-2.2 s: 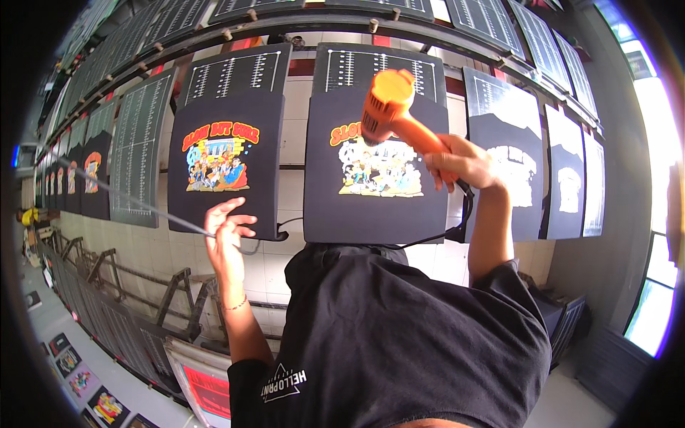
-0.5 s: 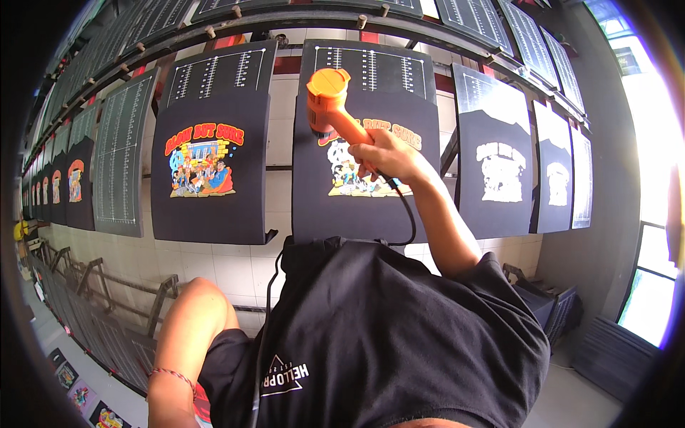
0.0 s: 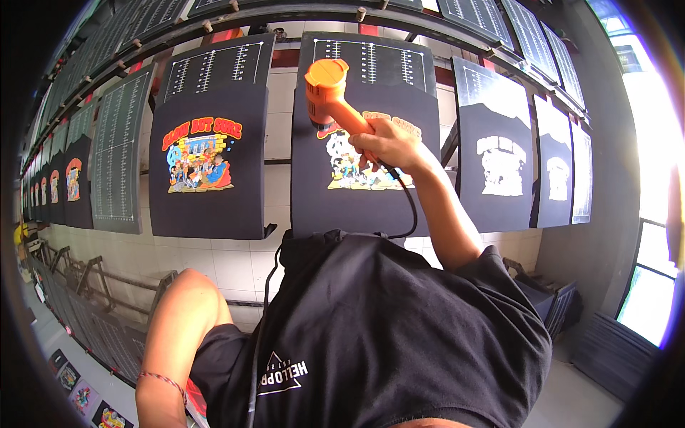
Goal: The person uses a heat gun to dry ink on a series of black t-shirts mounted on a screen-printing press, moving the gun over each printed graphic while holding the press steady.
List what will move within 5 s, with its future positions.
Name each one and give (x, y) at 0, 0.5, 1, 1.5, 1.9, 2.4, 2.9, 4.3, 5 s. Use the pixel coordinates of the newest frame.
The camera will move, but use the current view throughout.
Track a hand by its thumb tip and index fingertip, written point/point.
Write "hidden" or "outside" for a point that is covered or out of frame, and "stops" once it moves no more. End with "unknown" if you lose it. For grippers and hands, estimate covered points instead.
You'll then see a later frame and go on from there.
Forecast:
orange heat gun: (335, 103) (339, 101) (350, 101) (365, 98) (370, 99) (386, 100) (401, 102) (426, 108) (436, 115)
dark power cord: hidden (255, 350) (187, 230) (201, 219) (201, 215) (201, 215) (202, 208) stops
right hand: (350, 139)/(354, 143) (355, 136)/(358, 138) (367, 138)/(368, 137) (378, 133)/(381, 137) (384, 136)/(385, 136) (397, 135)/(398, 138) (414, 140)/(414, 142) (432, 146)/(431, 148) (444, 153)/(445, 156)

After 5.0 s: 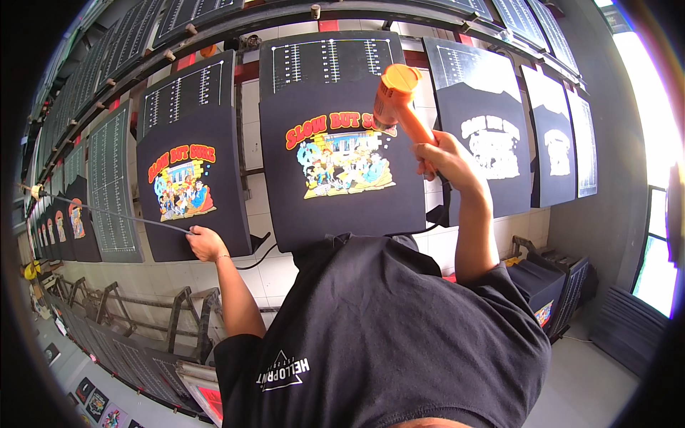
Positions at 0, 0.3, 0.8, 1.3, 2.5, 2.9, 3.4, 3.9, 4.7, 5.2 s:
orange heat gun: (401, 107) (406, 109) (418, 108) (424, 115) (453, 129) (534, 155) (562, 122) (505, 115) (499, 122) (497, 116)
dark power cord: (193, 232) (193, 233) (193, 233) (193, 233) (193, 251) (349, 283) (580, 252) (412, 206) (376, 214) (376, 213)
left hand: (191, 228)/(195, 235) (191, 228)/(194, 235) (191, 228)/(194, 235) (191, 227)/(195, 235) (186, 245)/(202, 246) (326, 274)/(350, 273) (591, 254)/(575, 252) (417, 194)/(424, 205) (385, 206)/(380, 211) (386, 206)/(381, 210)
right hand: (414, 147)/(417, 150) (419, 150)/(420, 150) (423, 148)/(424, 152) (430, 155)/(431, 161) (463, 173)/(454, 171) (546, 192)/(536, 185) (571, 155)/(563, 154) (516, 146)/(512, 145) (516, 152)/(511, 150) (511, 148)/(507, 146)

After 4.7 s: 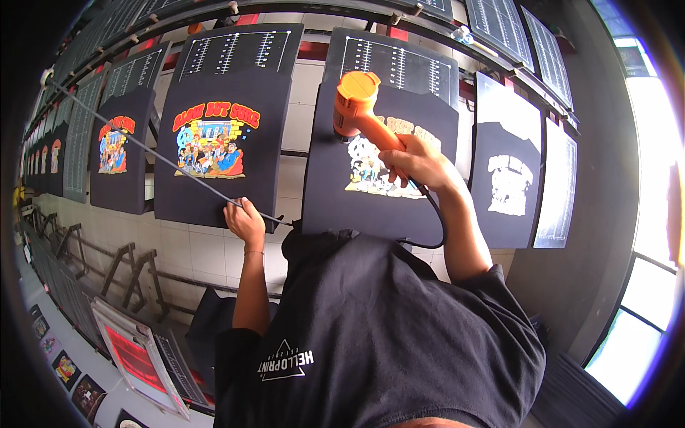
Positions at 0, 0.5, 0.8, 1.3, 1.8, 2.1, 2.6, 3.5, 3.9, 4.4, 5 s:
orange heat gun: (363, 114) (368, 108) (378, 105) (388, 105) (395, 108) (404, 104) (417, 105) (426, 114) (438, 115) (449, 121) (456, 125)
dark power cord: (236, 203) (235, 202) (235, 201) (235, 202) (235, 203) (235, 202) (235, 203) (271, 154) stops
left hand: (244, 198)/(244, 202) (245, 197)/(245, 202) (245, 197)/(245, 201) (244, 197)/(245, 202) (244, 197)/(244, 201) (244, 197)/(244, 201) (244, 198)/(244, 202) (286, 156)/(279, 162) stops
right hand: (381, 156)/(385, 155) (380, 152)/(384, 151) (387, 151)/(391, 149) (397, 148)/(398, 145) (406, 149)/(407, 151) (409, 150)/(411, 145) (419, 147)/(418, 144) (433, 152)/(431, 151) (443, 151)/(440, 152) (452, 161)/(448, 159) (456, 163)/(454, 163)

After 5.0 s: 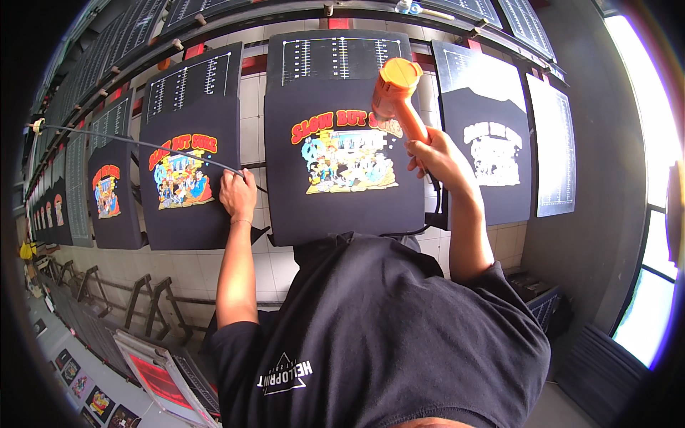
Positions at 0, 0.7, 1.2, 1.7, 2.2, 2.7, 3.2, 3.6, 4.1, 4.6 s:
orange heat gun: (400, 102) (416, 107) (427, 111) (427, 118) (287, 118) (489, 152) (556, 144) (552, 136) stops
dark power cord: (236, 171) (235, 171) (235, 172) (235, 173) (234, 172) (219, 220) (313, 269) (492, 237) (417, 179) (391, 189)
left hand: (246, 170)/(241, 178) (246, 170)/(241, 177) (246, 170)/(241, 178) (246, 170)/(241, 178) (246, 170)/(241, 178) (221, 212)/(229, 212) (302, 253)/(314, 264) (502, 225)/(488, 239) (424, 169)/(423, 180) (395, 178)/(399, 187)
right hand: (407, 144)/(409, 143) (422, 149)/(422, 151) (431, 153)/(431, 155) (433, 159)/(433, 160) (314, 159)/(319, 158) (496, 198)/(490, 194) (556, 164)/(551, 167) (552, 157)/(546, 159) (552, 167)/(548, 167) (550, 163)/(545, 165)

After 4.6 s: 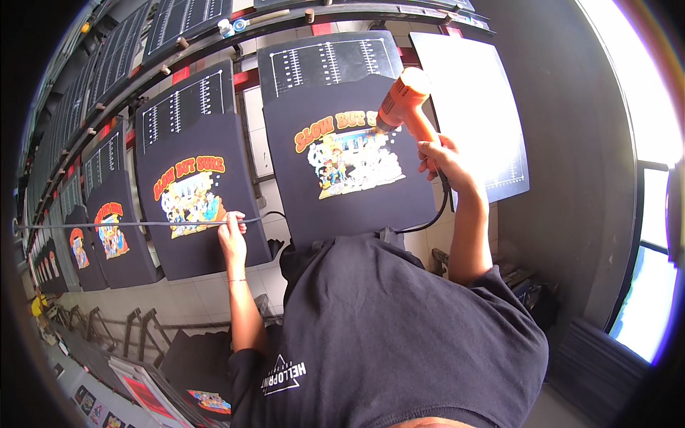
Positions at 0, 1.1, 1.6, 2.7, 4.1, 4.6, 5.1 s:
orange heat gun: (410, 108) (400, 107) (377, 102) (367, 104) (326, 104) (319, 115) (305, 126)
dark power cord: (229, 223) (244, 221) (245, 215) stops
left hand: (229, 212)/(242, 218) (251, 214)/(251, 219) (252, 209)/(253, 214) stops
right hand: (416, 144)/(418, 147) (406, 146)/(408, 150) (389, 140)/(391, 142) (382, 144)/(384, 144) (346, 144)/(350, 141) (342, 153)/(348, 147) (334, 164)/(338, 159)

